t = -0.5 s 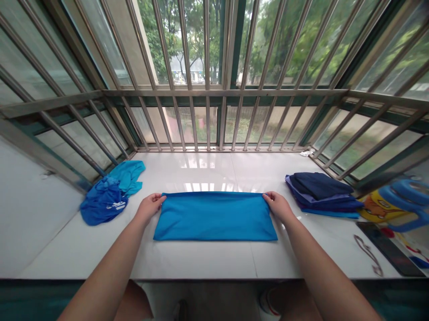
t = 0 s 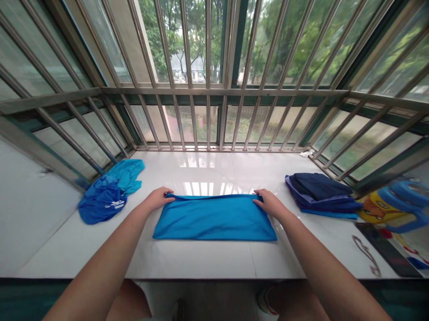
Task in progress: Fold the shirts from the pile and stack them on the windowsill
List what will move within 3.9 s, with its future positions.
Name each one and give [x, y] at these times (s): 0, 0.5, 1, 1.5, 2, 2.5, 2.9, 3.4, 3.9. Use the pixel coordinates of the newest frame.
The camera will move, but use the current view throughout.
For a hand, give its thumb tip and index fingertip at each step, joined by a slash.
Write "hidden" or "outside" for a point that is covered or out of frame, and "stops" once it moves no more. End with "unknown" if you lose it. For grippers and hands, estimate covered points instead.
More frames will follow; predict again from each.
cyan shirt with white logo: [214, 218] [215, 196] [216, 224] [218, 234] [217, 235] [189, 240] [191, 240] [189, 245] [184, 292]
left hand: [175, 199]/[173, 194] [167, 188]/[168, 188] [158, 246]/[162, 246] [152, 267]/[155, 256] [162, 263]/[165, 253] [154, 249]/[159, 242] [159, 244]/[166, 240] [165, 304]/[172, 259] [160, 279]/[163, 264]
right hand: [254, 200]/[253, 194] [262, 187]/[259, 186] [278, 238]/[270, 234] [280, 231]/[286, 237] [271, 210]/[275, 215] [170, 247]/[167, 247] [160, 273]/[157, 257] [164, 299]/[165, 291] [215, 260]/[217, 258]

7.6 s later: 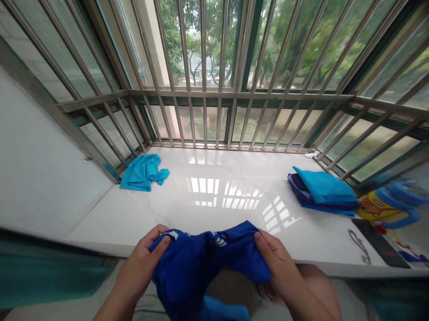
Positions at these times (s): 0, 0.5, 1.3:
royal blue gradient shirt with white lettering: [204, 263] [186, 206] [213, 208]
right hand: [253, 232]/[240, 242] [279, 178]/[271, 175] [235, 232]/[233, 230]

